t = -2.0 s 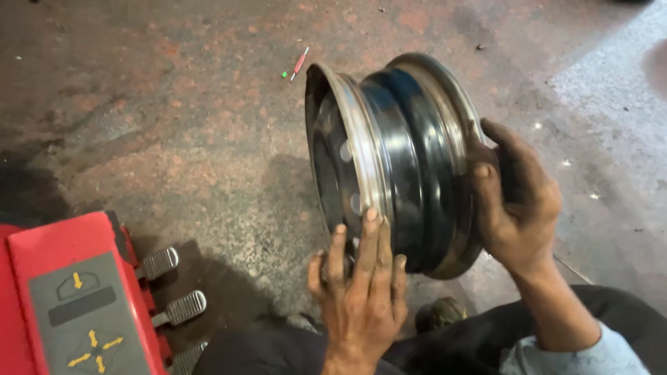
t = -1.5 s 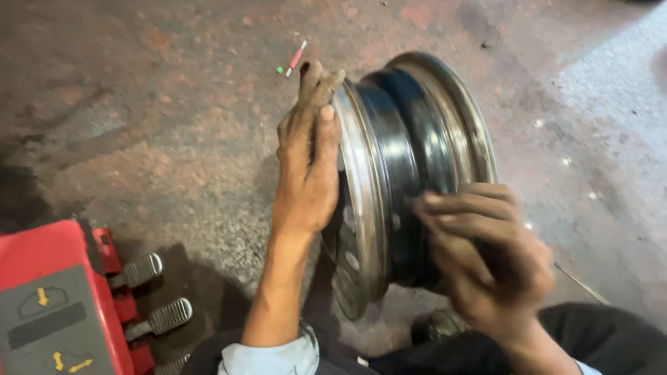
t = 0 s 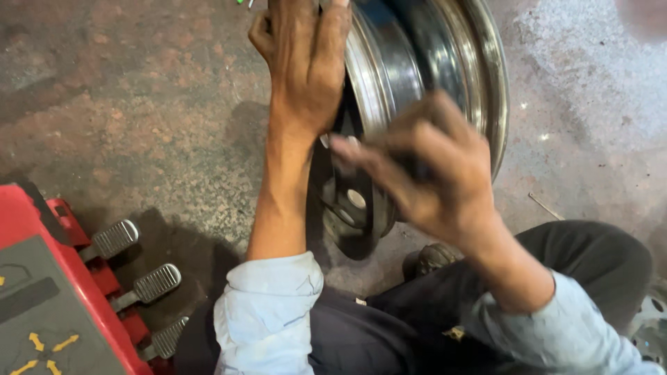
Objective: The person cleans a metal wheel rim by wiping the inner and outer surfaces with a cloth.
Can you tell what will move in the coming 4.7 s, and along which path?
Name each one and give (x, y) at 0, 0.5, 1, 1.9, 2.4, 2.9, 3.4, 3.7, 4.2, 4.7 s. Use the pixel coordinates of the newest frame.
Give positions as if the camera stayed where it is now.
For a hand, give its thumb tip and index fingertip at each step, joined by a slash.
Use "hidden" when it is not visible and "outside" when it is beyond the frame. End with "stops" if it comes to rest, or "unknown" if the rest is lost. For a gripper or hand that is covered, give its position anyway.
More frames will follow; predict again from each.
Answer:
black and silver metal wheel rim: (404, 109) (402, 108) (404, 104) (406, 108) (407, 104) (413, 106) (404, 105) (408, 102) (409, 96) (408, 97)
small reddish-brown abrasive cloth: (347, 153) (453, 101) (346, 140) (341, 146) (317, 87) (340, 160) (311, 57) (312, 44) (349, 236) (405, 172)
left hand: (342, 11)/outside (334, 2)/outside outside (324, 6)/outside (330, 10)/outside (324, 5)/outside (327, 17)/outside (323, 7)/(340, 16) outside outside
right hand: (358, 154)/(378, 145) (464, 118)/(447, 108) (368, 160)/(387, 136) (345, 135)/(372, 133) (351, 122)/(378, 119) (345, 166)/(374, 156) (344, 97)/(381, 104) (341, 81)/(383, 83) (341, 236)/(376, 234) (415, 194)/(426, 169)

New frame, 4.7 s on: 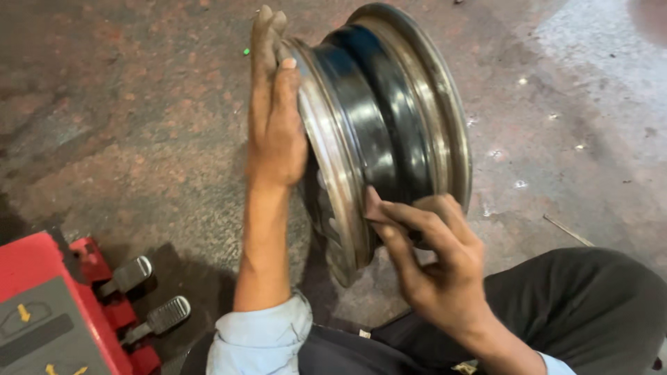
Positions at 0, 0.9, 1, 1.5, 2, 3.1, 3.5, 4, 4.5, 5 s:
black and silver metal wheel rim: (375, 135) (347, 150) (347, 150) (347, 150) (345, 131) (343, 122) (333, 130) (332, 123) (342, 114) (330, 104)
small reddish-brown abrasive cloth: (375, 206) (361, 243) (363, 266) (387, 216) hidden hidden hidden hidden hidden (313, 163)
left hand: (285, 66)/(269, 18) (375, 262)/(359, 246) (366, 269)/(359, 265) (321, 223)/(293, 181) (301, 149)/(286, 112) (313, 160)/(296, 127) (278, 118)/(263, 86) (260, 70)/(249, 48) (258, 35)/(250, 59) (252, 35)/(254, 60)
right hand: (388, 226)/(393, 203) (385, 271)/(378, 239) (380, 281)/(373, 252) (390, 214)/(383, 196) (297, 86)/(321, 86) (300, 75)/(310, 67) (297, 96)/(311, 98) (306, 135)/(320, 141) (318, 154)/(322, 153) (310, 151)/(316, 150)

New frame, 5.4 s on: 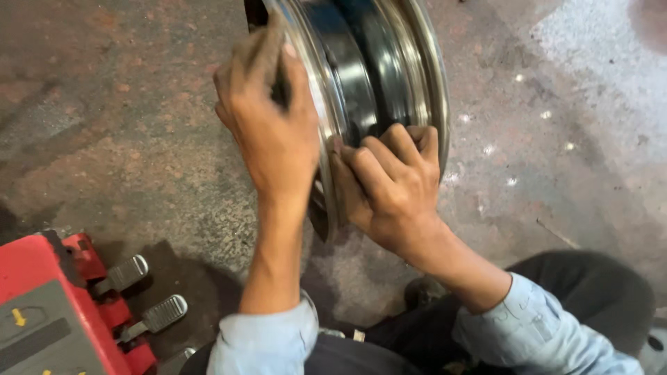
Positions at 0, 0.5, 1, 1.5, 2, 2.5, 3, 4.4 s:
black and silver metal wheel rim: (352, 94) (364, 89) (356, 90) (370, 124) (371, 116) (376, 114) (386, 121) (387, 92)
small reddish-brown abrasive cloth: (338, 146) hidden hidden hidden hidden (362, 203) hidden (536, 204)
left hand: (294, 51)/(284, 24) (295, 31)/outside (337, 197)/(335, 199) (333, 134)/(345, 132) (325, 120)/(344, 141) (299, 71)/(322, 127) (319, 120)/(337, 149) (454, 128)/(381, 91)
right hand: (335, 143)/(347, 147) (344, 114)/(364, 127) (306, 5)/(324, 15) (332, 79)/(354, 79) (354, 152)/(360, 149) (359, 203)/(361, 192) (374, 177)/(369, 164) (560, 180)/(532, 174)

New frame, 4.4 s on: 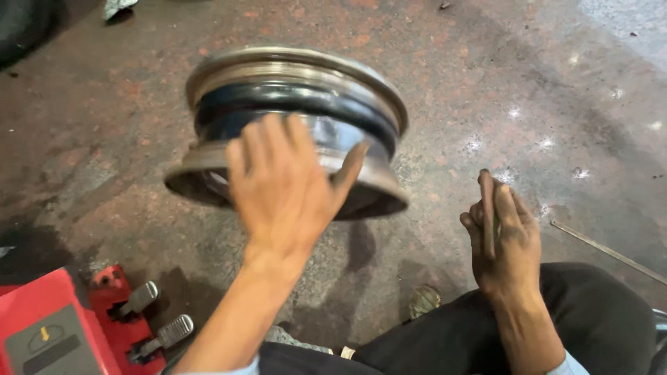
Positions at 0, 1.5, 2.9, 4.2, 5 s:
black and silver metal wheel rim: (290, 135) (270, 165) (273, 157) (272, 142) (265, 144)
left hand: (360, 155)/(297, 132) (232, 188)/(226, 150) (228, 152)/(210, 124) (214, 128)/(202, 97) (224, 141)/(211, 108)
right hand: (504, 186)/(482, 181) (247, 140)/(256, 138) (292, 226)/(273, 207) (270, 189)/(261, 171) (259, 166)/(255, 150)

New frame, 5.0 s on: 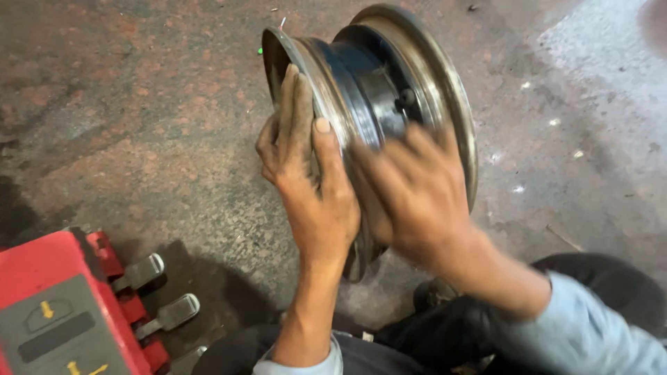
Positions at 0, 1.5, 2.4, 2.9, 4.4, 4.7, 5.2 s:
black and silver metal wheel rim: (370, 135) (351, 138) (375, 169) (379, 156) (388, 151) (380, 146) (373, 146)
left hand: (323, 124)/(307, 80) (347, 238)/(342, 236) (326, 152)/(293, 99) (321, 148)/(300, 96) (332, 156)/(311, 106) (329, 161)/(308, 109) (332, 162)/(311, 104)
right hand: (358, 160)/(353, 140) (312, 77)/(307, 53) (327, 110)/(336, 104) (365, 177)/(361, 158) (343, 114)/(348, 107) (366, 181)/(363, 162) (337, 124)/(346, 116)

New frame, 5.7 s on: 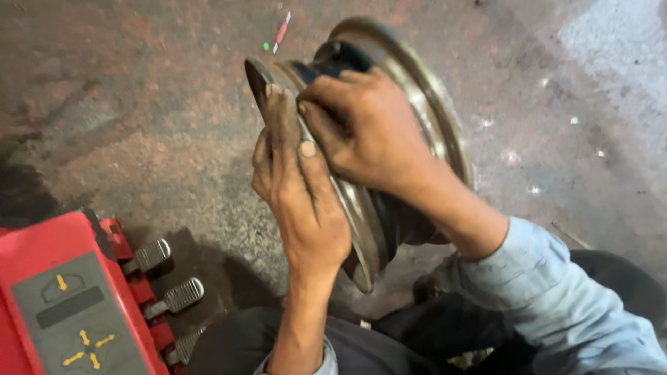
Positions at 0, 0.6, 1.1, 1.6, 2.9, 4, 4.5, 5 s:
black and silver metal wheel rim: (363, 148) (383, 155) (394, 187) (406, 185) (354, 184) (357, 155) (351, 154) (354, 144)
small reddish-brown abrasive cloth: hidden (440, 260) (442, 283) (453, 276) hidden hidden hidden hidden
left hand: (307, 149)/(287, 102) (410, 248)/(360, 202) (434, 291)/(375, 250) (398, 184)/(333, 140) (305, 180)/(275, 131) (286, 139)/(259, 97) (282, 131)/(256, 95) (288, 127)/(259, 89)
right hand: (315, 120)/(316, 112) (449, 256)/(445, 239) (449, 269)/(440, 249) (457, 256)/(443, 254) (331, 186)/(342, 185) (338, 188)/(335, 174) (355, 216)/(354, 201) (367, 247)/(360, 224)

